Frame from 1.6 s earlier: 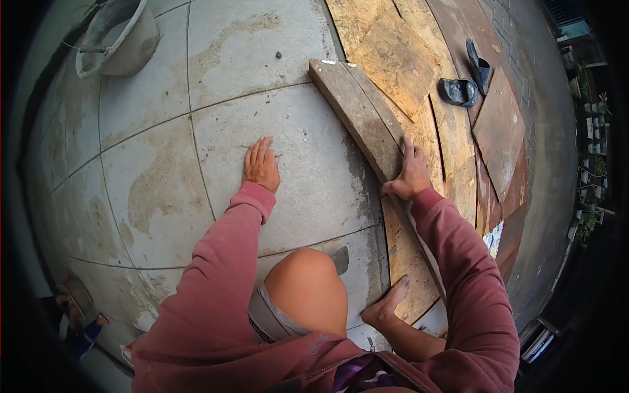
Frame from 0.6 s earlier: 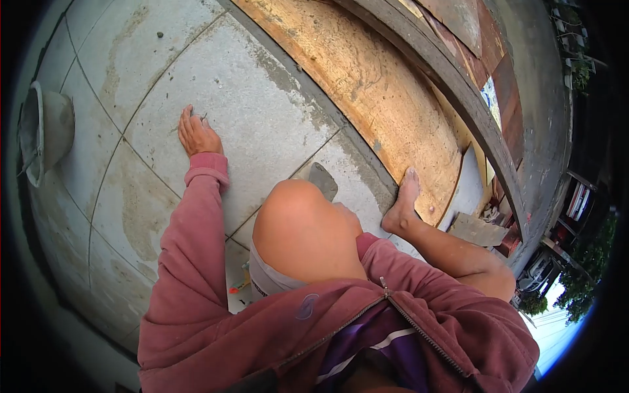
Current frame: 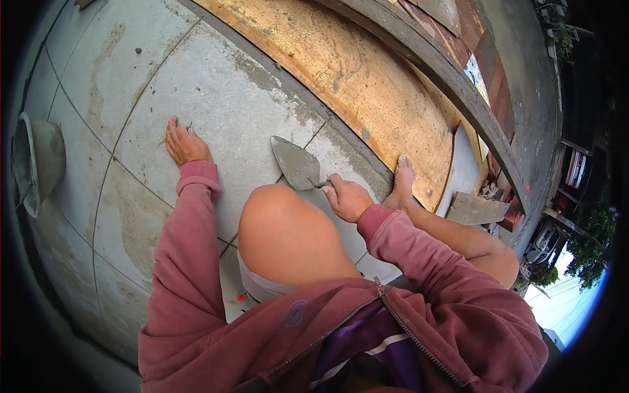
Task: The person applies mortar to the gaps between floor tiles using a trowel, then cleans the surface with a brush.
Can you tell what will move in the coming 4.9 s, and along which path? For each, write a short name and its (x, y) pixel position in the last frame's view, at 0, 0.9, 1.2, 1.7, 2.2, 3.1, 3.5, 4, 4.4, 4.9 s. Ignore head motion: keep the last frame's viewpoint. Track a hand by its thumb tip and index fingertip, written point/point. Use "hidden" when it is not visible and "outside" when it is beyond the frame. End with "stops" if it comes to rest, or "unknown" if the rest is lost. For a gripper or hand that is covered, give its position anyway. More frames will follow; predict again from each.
pointed metal trowel: (303, 169) (311, 144) (296, 151) (315, 150) (277, 123) (274, 100) (276, 116) (294, 119) (294, 105) (255, 103)
right hand: (330, 186)/(334, 179) (335, 163)/(337, 168) (327, 165)/(328, 173) (341, 167)/(339, 175) (306, 128)/(315, 133) (298, 110)/(301, 121) (300, 121)/(305, 131) (319, 126)/(323, 138) (320, 120)/(324, 133) (280, 103)/(286, 114)

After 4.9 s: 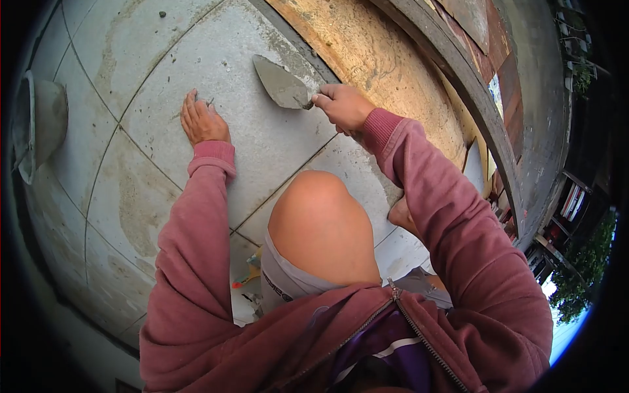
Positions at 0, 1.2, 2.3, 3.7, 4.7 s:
pointed metal trowel: (286, 87) (143, 126) (301, 172) stops
wide paintbrush with orange-tipped handle: (250, 273) (250, 273) (250, 273) (281, 44) (117, 63)
small metal nail: (211, 102) hidden (160, 191) (144, 200) (145, 200)
left hand: (209, 107)/(203, 102) (197, 112)/(196, 94) (165, 199)/(161, 197) (146, 206)/(145, 206) (149, 204)/(144, 206)
right hand: (316, 93)/(319, 105) (162, 119)/(175, 117) (325, 182)/(318, 165) (263, 40)/(260, 31) (104, 86)/(109, 80)

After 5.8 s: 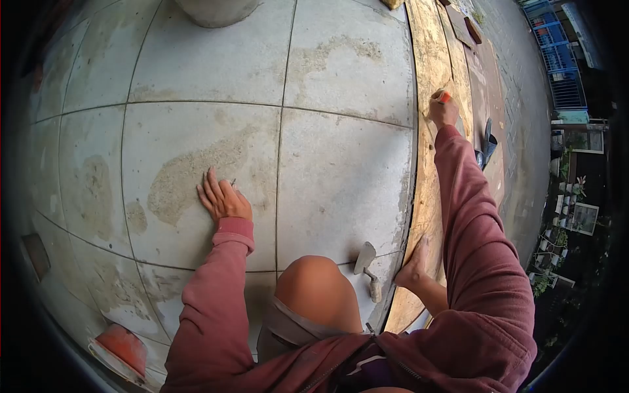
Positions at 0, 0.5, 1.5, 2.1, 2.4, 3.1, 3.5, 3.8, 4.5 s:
wide paintbrush with orange-tipped handle: (439, 101) (380, 123) (329, 208) (329, 208) (329, 208) (329, 208) (329, 208) (328, 206) (330, 192)
small metal nail: (233, 182) (233, 181) (315, 224) (304, 154) (285, 107) (283, 189) (283, 233) hidden hidden
left hand: (232, 188)/(228, 184) (231, 187)/(228, 184) (316, 225)/(319, 222) (231, 186)/(220, 186) stops
right hand: (424, 93)/(424, 92) (396, 127)/(395, 122) (311, 231)/(303, 222) (311, 156)/(311, 150) (292, 108)/(295, 104) (273, 176)/(279, 176) (292, 229)/(297, 229) (314, 220)/(331, 212) (328, 198)/(326, 195)

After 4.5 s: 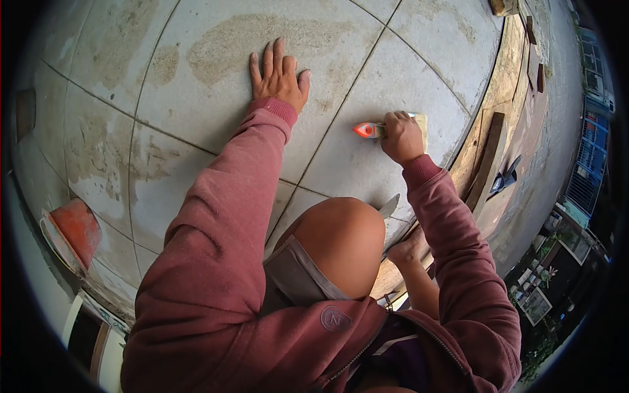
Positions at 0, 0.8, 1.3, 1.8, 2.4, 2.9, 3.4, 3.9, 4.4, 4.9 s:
wide paintbrush with orange-tipped handle: (391, 129) (365, 20) (388, 141) (388, 141) (388, 141) (388, 141) (385, 141) (421, 48) (488, 91) (421, 12)
small metal nail: hidden hidden hidden (390, 28) (448, 89) (464, 111) (412, 121) (439, 33) (499, 82) (436, 3)
right hand: (389, 133)/(391, 128) (380, 22)/(390, 21) (409, 97)/(415, 96) (398, 30)/(395, 30) (458, 92)/(454, 96) (473, 117)/(472, 118) (411, 141)/(413, 132) (427, 62)/(430, 57) (493, 98)/(493, 98) (438, 20)/(439, 20)

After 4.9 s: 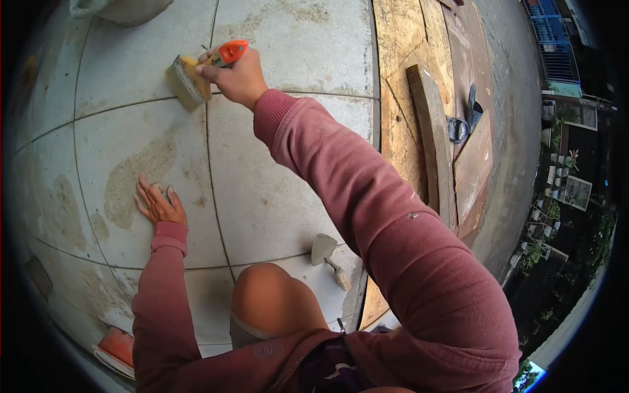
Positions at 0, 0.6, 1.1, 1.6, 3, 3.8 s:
wide paintbrush with orange-tipped handle: (201, 71) (492, 298) (541, 242) (579, 226) outside outside
grey mortar bucket with wire handle: (123, 10) (123, 10) (123, 10) (123, 10) (123, 10) (34, 127)
left hand: (167, 188)/(160, 187) (224, 211)/(205, 195) unknown
right hand: (220, 63)/(225, 58) (491, 295)/(493, 293) (547, 254)/(549, 243) unknown

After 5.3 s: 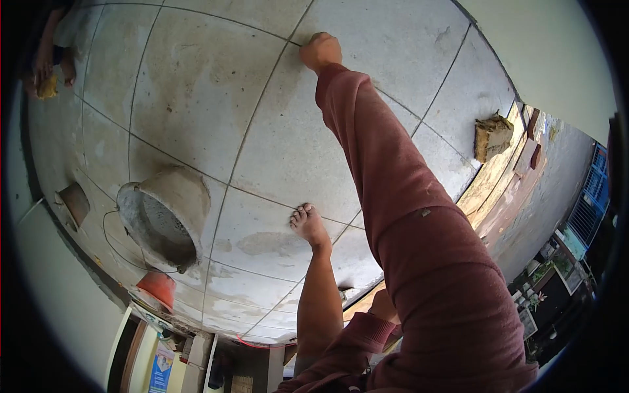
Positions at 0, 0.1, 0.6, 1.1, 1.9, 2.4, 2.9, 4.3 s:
wide paintbrush with orange-tipped handle: hidden hidden (422, 292) (419, 291) (422, 289) (421, 299) (425, 295) (392, 78)
small metal nail: (297, 45) (317, 54) (406, 109) (439, 137) (469, 165) (477, 171) (475, 167) hidden
left hand: (305, 210)/(306, 212) (306, 210)/(307, 211) (426, 299)/(415, 296) (424, 298)/(414, 294) (429, 295)/(418, 292) (428, 305)/(417, 300) (428, 300)/(422, 298) (414, 239)/(389, 216)
right hand: (311, 47)/(313, 46) (329, 57)/(331, 54) (411, 111)/(413, 113) (444, 140)/(445, 141) (471, 167)/(470, 166) (474, 175)/(475, 177) (474, 171)/(475, 173) (388, 87)/(391, 68)

